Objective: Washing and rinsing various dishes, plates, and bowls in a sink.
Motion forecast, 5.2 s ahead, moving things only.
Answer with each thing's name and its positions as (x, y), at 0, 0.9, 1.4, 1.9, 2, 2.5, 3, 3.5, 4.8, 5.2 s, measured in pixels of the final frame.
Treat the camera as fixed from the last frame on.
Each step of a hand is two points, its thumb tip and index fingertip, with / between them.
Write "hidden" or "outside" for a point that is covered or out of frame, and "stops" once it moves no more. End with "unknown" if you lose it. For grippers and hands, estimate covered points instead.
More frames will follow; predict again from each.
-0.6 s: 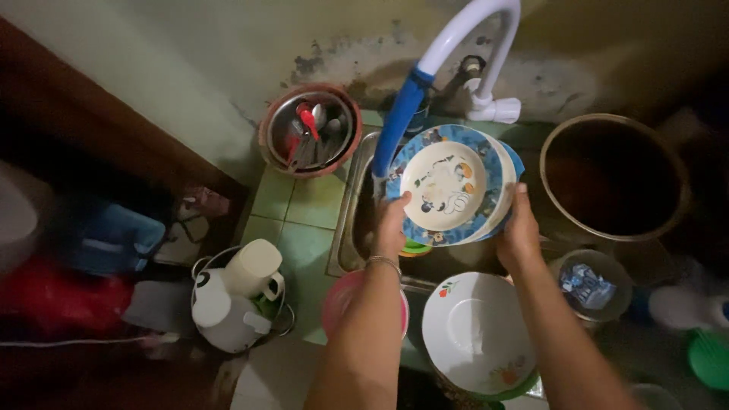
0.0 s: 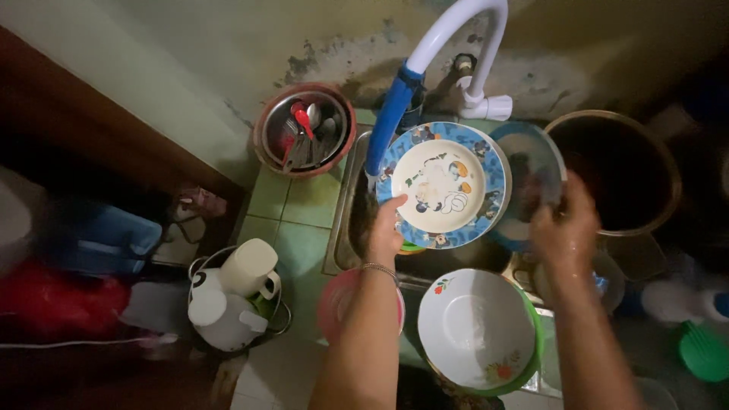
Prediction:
blue-rimmed cartoon plate stacked with white plates: (442, 184) (443, 200) (444, 213) (444, 221) (444, 221) (438, 236) (445, 279) (465, 334) (487, 332) hidden
blue-rimmed Cars plate: (518, 186) (549, 177) (465, 199) (450, 214) (448, 215) (438, 230) (445, 276) (469, 339) (485, 330) (485, 330)
white floral bowl: (477, 328) (477, 328) (477, 328) (477, 328) (477, 328) (482, 321) (631, 357) (506, 329) (487, 335) (485, 332)
left hand: (404, 197)/(406, 194) (418, 214)/(414, 200) (403, 201)/(408, 199) (412, 221)/(410, 208) (411, 224)/(408, 208) (404, 241)/(405, 224) (409, 281)/(412, 263) (431, 325)/(411, 287) (453, 341)/(413, 300) (403, 245)/(405, 238)
right hand: (544, 207)/(558, 169) (584, 210)/(587, 196) (496, 215)/(510, 197) (501, 280)/(530, 263) (486, 310)/(519, 288) (519, 314)/(534, 303) (670, 386)/(695, 369) (559, 346)/(575, 326) (516, 351)/(551, 336) (456, 235)/(476, 207)

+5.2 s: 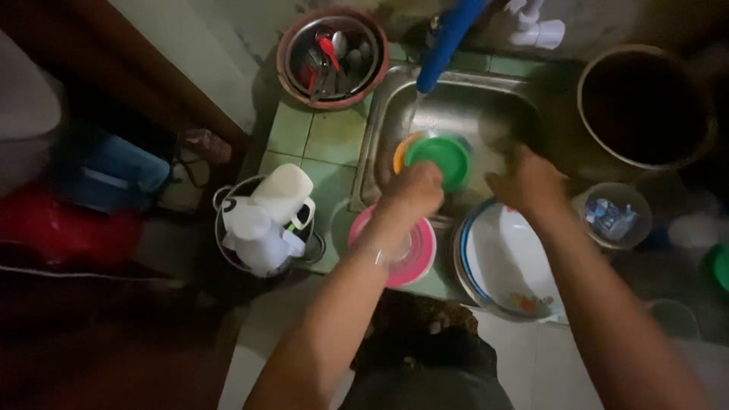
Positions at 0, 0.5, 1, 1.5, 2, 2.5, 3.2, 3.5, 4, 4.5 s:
orange plastic bowl: (424, 161) (423, 191) (429, 183) (417, 164) (428, 164) (419, 175) (417, 137) (410, 117) (351, 143) (514, 250)
green plastic bowl: (436, 163) (428, 197) (429, 177) (417, 153) (428, 150) (444, 153) (494, 120) (485, 118) (513, 133) (603, 144)
translucent blue plastic bowl: (440, 159) (430, 194) (430, 174) (417, 150) (433, 129) (446, 148) (493, 118) (481, 123) (513, 130) (606, 140)
left hand: (436, 188)/(436, 183) (398, 188)/(408, 167) (410, 167)/(407, 176) (383, 134)/(392, 149) (403, 153)/(396, 145) (401, 174)/(394, 161) (395, 151)/(387, 140) (391, 139)/(386, 113) (340, 174)/(317, 157) (474, 228)/(466, 199)
right hand: (487, 182)/(508, 157) (449, 170)/(456, 173) (445, 178)/(437, 182) (452, 158)/(447, 159) (443, 151)/(438, 156) (466, 157)/(467, 158) (514, 136)/(524, 104) (510, 150)/(511, 104) (539, 146)/(547, 125) (641, 162)/(655, 145)

